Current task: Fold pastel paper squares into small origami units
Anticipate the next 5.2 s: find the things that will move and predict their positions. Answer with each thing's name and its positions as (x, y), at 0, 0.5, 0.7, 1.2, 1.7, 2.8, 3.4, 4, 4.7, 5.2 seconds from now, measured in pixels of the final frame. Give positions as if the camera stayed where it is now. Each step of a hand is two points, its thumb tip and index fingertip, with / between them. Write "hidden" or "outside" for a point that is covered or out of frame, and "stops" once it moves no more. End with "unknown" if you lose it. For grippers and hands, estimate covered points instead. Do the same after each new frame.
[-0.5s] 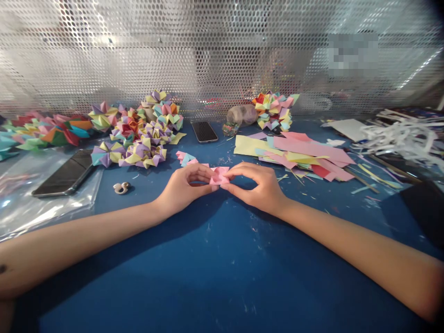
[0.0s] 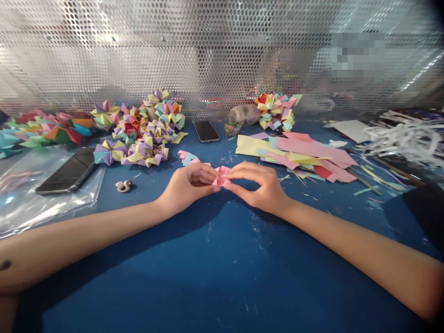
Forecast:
left hand: (223, 189)/(218, 177) (222, 190)/(219, 176) (222, 189)/(219, 173) (222, 190)/(221, 174) (222, 188)/(210, 176) (220, 180)/(219, 175) (221, 181)/(221, 175) (222, 185)/(219, 178) stops
right hand: (228, 184)/(224, 181) (228, 184)/(223, 182) (228, 183)/(224, 181) (228, 184)/(222, 179) (228, 182)/(225, 176) (226, 178)/(223, 172) (225, 177)/(224, 173) (223, 183)/(223, 177) (225, 184)/(227, 176) (224, 183)/(229, 177)

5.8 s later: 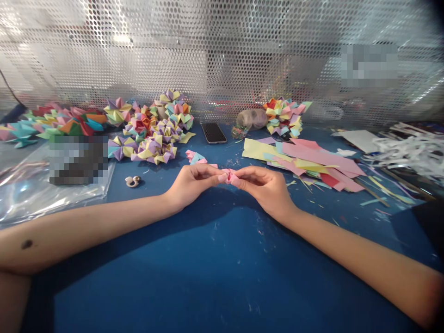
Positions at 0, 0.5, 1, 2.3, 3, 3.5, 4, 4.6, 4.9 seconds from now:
left hand: (228, 178)/(227, 177) (231, 186)/(224, 179) (230, 186)/(222, 180) (230, 186)/(217, 179) (231, 186)/(216, 181) (227, 184)/(218, 170) (229, 187)/(218, 178) (230, 181)/(219, 175) (231, 178)/(232, 180)
right hand: (232, 181)/(233, 176) (233, 180)/(232, 176) (233, 182)/(232, 177) (234, 183)/(233, 182) (233, 185)/(235, 171) (238, 182)/(243, 169) (235, 183)/(238, 168) (234, 181)/(237, 178) (230, 187)/(232, 186)

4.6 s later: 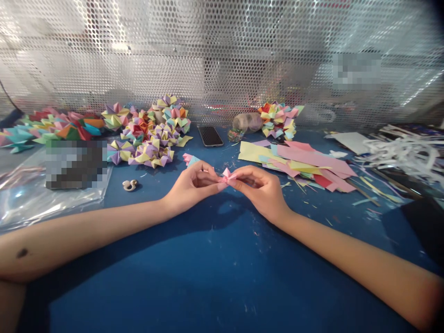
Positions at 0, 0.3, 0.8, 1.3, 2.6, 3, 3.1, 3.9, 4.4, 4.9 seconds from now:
small pink origami unit: (227, 177) (222, 185) (224, 185) (226, 184) (199, 160) (211, 162) stops
light blue paper sheet: hidden hidden hidden hidden hidden hidden hidden (199, 186) (231, 200) (236, 195)
long pink paper sheet: (317, 158) (317, 158) (317, 158) (317, 158) (303, 155) (300, 157) (300, 158) (250, 183) (282, 164) (291, 163)
left hand: (226, 183)/(214, 177) (226, 181)/(228, 182) (227, 182)/(227, 187) (228, 193)/(228, 183) (198, 160)/(204, 154) (202, 167)/(202, 158) (203, 168)/(203, 160) (217, 160)/(219, 162) (213, 194)/(221, 175) (216, 195)/(222, 176)
right hand: (229, 183)/(232, 180) (225, 190)/(227, 188) (226, 188)/(231, 187) (226, 186)/(238, 182) (304, 148)/(299, 146) (293, 163)/(289, 153) (296, 160)/(290, 151) (238, 231)/(231, 233) (267, 164)/(266, 166) (254, 191)/(247, 165)

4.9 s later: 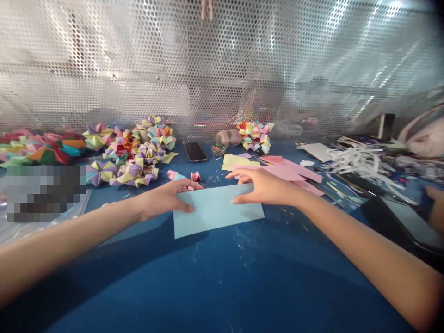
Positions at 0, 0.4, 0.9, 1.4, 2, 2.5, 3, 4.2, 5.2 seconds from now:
light blue paper sheet: (218, 208) (241, 211) (231, 243) (221, 274) (224, 286) (226, 288) (226, 291) (227, 294) (230, 296)
left hand: (198, 210)/(204, 191) (202, 225)/(215, 196) (183, 256)/(198, 235) (183, 256)/(197, 235) (181, 247)/(194, 233) (181, 247)/(194, 234) (177, 245)/(188, 232) (182, 253)/(195, 226) (182, 260)/(200, 229)
right hand: (234, 203)/(227, 178) (268, 195)/(271, 194) (269, 281)/(246, 278) unknown

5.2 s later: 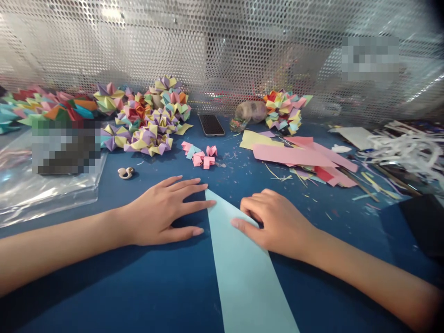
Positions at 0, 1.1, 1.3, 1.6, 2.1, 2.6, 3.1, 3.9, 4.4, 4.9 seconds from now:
light blue paper sheet: (246, 270) (230, 210) (240, 203) (224, 192) (222, 186) (225, 187) (223, 185) (226, 185) stops
left hand: (198, 231)/(216, 205) (195, 248)/(236, 241) (205, 254)/(236, 247) (209, 218)/(222, 213) (216, 203)/(212, 189) (215, 207)/(209, 189) (215, 201)/(211, 175) (212, 204)/(215, 184) (212, 203)/(214, 181) (212, 206)/(218, 185)
right hand: (234, 219)/(256, 224) (262, 223)/(250, 226) (268, 219)/(261, 229) (242, 214)/(239, 215) (235, 202)/(244, 208) (235, 204)/(248, 210) (241, 206)/(218, 198) (236, 214)/(220, 199) (236, 214)/(218, 199) (247, 221)/(236, 215)

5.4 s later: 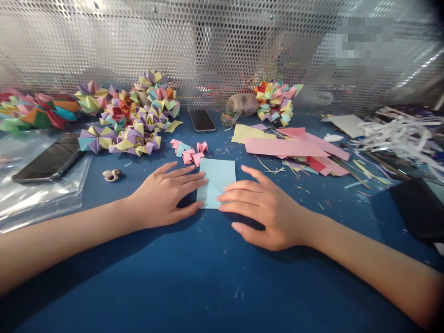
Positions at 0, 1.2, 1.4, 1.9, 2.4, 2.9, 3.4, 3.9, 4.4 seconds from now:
light blue paper sheet: (216, 183) (219, 185) (219, 185) (219, 185) (213, 198) (243, 224) (220, 217) (217, 217) (215, 246)
left hand: (201, 205)/(209, 183) (202, 206)/(210, 182) (202, 206)/(210, 182) (201, 207)/(211, 182) (205, 216)/(204, 204) (208, 214)/(202, 214) (209, 200)/(201, 194) (203, 211)/(207, 204) (193, 207)/(186, 210)
right hand: (231, 226)/(217, 214) (244, 223)/(254, 221) (244, 218)/(245, 214) (234, 216)/(234, 204) (236, 210)/(235, 205) (246, 193)/(245, 195) (237, 172)/(243, 147) (224, 213)/(219, 216) (225, 214)/(233, 221)

